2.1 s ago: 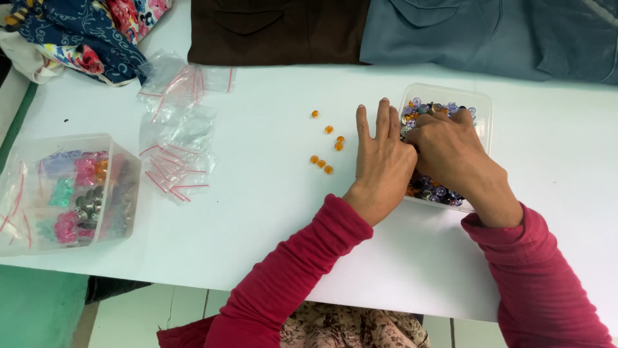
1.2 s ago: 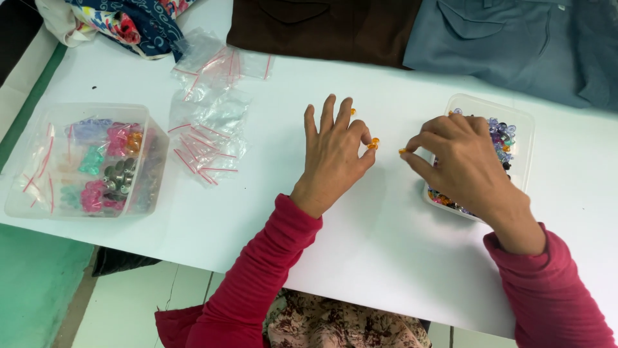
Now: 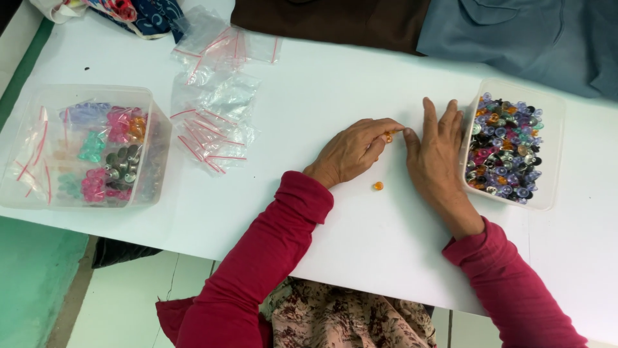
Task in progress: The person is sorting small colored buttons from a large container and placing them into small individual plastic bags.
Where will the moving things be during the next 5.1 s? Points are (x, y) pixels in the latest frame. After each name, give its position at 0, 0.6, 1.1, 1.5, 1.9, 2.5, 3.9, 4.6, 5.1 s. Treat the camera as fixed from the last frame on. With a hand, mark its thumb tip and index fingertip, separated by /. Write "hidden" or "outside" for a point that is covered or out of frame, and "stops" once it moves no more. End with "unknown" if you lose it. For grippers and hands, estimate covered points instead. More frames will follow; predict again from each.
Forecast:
small clear zip bag with red seal: hidden hidden hidden hidden hidden hidden (222, 154) (380, 126) (357, 127)
bunch of orange buttons: (387, 140) (368, 152) (370, 155) (371, 155) (364, 158) stops
left hand: (383, 136)/(400, 127) (346, 168)/(375, 121) (346, 171)/(374, 123) (345, 171)/(372, 124) (341, 165)/(363, 116) (208, 156)/(208, 138) (221, 159)/(212, 143) (376, 128)/(371, 125) (362, 130)/(348, 133)
right hand: (407, 130)/(427, 102) (386, 181)/(376, 129) (385, 178)/(378, 130) (386, 173)/(379, 131) (372, 172)/(367, 132) (252, 167)/(233, 149) (254, 163)/(236, 151) (384, 129)/(381, 103) (358, 137)/(356, 131)

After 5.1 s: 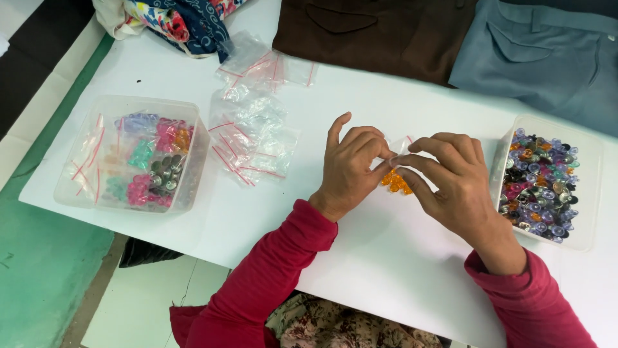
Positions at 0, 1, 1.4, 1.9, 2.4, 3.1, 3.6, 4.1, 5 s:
small clear zip bag with red seal: (398, 155) (380, 158) (380, 161) (384, 169) (381, 163) (381, 167) (383, 168) (374, 157) (373, 158)
left hand: (401, 157)/(387, 160) (401, 177)/(398, 141) (399, 180)/(398, 146) (401, 187)/(403, 157) (398, 183)/(401, 148) (398, 188)/(400, 150) (402, 190)/(402, 155) (390, 178)/(390, 141) (389, 177)/(389, 141)
right hand: (400, 165)/(399, 160) (411, 170)/(413, 154) (412, 195)/(408, 191) (424, 187)/(417, 188) (423, 168)/(416, 165) (406, 182)/(408, 176) (415, 171)/(406, 163) (398, 193)/(390, 186) (404, 176)/(400, 153)

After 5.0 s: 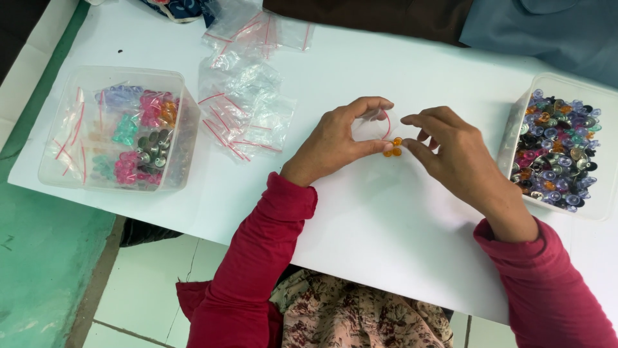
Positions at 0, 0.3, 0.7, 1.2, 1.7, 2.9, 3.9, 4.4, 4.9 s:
small clear zip bag with red seal: (373, 127) (371, 128) (380, 142) (364, 116) (363, 114) (378, 127) (399, 118) (398, 112) (391, 111)
bunch of orange buttons: (393, 148) (390, 151) (423, 138) (384, 132) (342, 126) hidden (393, 143) (392, 137) (388, 136)
left hand: (391, 148)/(390, 107) (391, 151)/(389, 109) (399, 165)/(401, 127) (385, 138)/(381, 98) (384, 135)/(381, 95) (391, 137)/(402, 110) (397, 147)/(400, 116) (391, 124)/(393, 127) (390, 125)/(393, 122)
right hand: (407, 146)/(403, 121) (396, 153)/(390, 143) (415, 142)/(410, 137) (410, 125)/(405, 118) (408, 121)/(403, 112) (422, 114)/(416, 100) (401, 126)/(399, 121) (403, 124)/(410, 98) (398, 126)/(398, 132)

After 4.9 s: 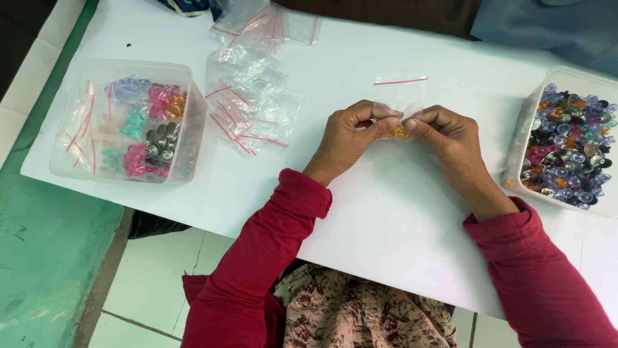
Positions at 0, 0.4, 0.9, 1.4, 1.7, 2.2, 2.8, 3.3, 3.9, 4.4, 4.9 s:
small clear zip bag with red seal: (399, 106) (389, 109) (383, 111) (385, 124) (388, 123) (377, 118) (377, 118) (382, 122) (395, 128) (376, 135) (323, 145)
bunch of orange buttons: (396, 132) (387, 132) (379, 131) (387, 136) (389, 145) (382, 137) (373, 140) hidden hidden (370, 155) (324, 166)
left hand: (398, 121)/(401, 118) (389, 117)/(390, 109) (387, 119)/(387, 102) (395, 132)/(387, 134) (404, 145)/(395, 146) (396, 128)/(394, 129) (395, 126)/(388, 130) (404, 136)/(400, 129) (396, 129)/(392, 128) (374, 116)/(370, 110) (269, 150)/(266, 148)
right hand: (406, 122)/(406, 128) (406, 121)/(406, 127) (398, 127)/(397, 121) (398, 125)/(396, 131) (391, 132)/(392, 129) (393, 129)/(396, 118) (386, 140)/(390, 131) (407, 120)/(406, 114) (397, 137)/(398, 126) (379, 152)/(381, 151) (320, 159)/(314, 143)

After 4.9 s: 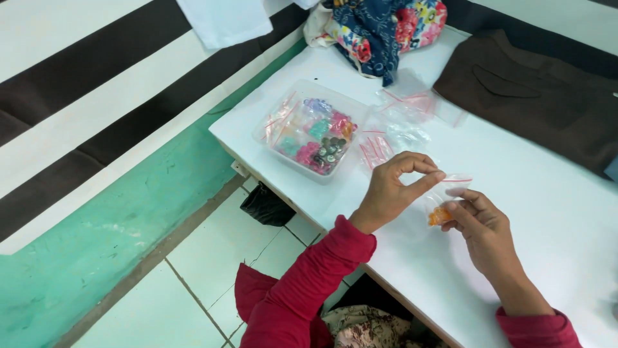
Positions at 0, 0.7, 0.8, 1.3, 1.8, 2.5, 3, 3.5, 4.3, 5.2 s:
small clear zip bag with red seal: (446, 199) (315, 98) stops
bunch of orange buttons: (440, 216) (318, 99) stops
left hand: (440, 178)/(436, 176) (278, 117)/(259, 94) (289, 113)/(274, 91) (462, 223)/(474, 209) outside outside outside outside outside outside
right hand: (451, 207)/(448, 193) (327, 91)/(326, 72) (350, 100)/(348, 83) (508, 237)/(498, 219) outside outside outside outside outside outside

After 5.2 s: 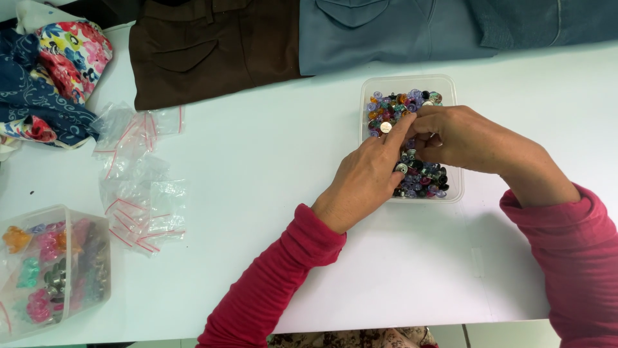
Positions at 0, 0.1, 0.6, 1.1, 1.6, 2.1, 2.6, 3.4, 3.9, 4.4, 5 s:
silver metal button: hidden hidden hidden (309, 185) (305, 180) (302, 174) stops
silver metal button: hidden hidden hidden (318, 189) (306, 188) (295, 187) stops
silver metal button: hidden hidden hidden hidden hidden hidden hidden (350, 158) (295, 183) (292, 181) (288, 178)
left hand: (398, 175)/(410, 115) (396, 175)/(411, 113) (376, 165)/(389, 113) (294, 195)/(286, 142) (312, 173)/(320, 156) (386, 149)/(396, 160) (386, 142)/(403, 126) (329, 169)/(337, 154) (281, 181)/(286, 170) (344, 146)/(353, 136) (379, 130)/(384, 136)
right hand: (423, 152)/(414, 152) (425, 152)/(416, 153) (412, 154)/(391, 138) (325, 189)/(313, 186) (381, 154)/(371, 143) (422, 154)/(435, 164) (419, 149)/(438, 158) (359, 157)/(358, 153) (304, 180)/(305, 177) (408, 121)/(408, 134) (431, 130)/(429, 148)

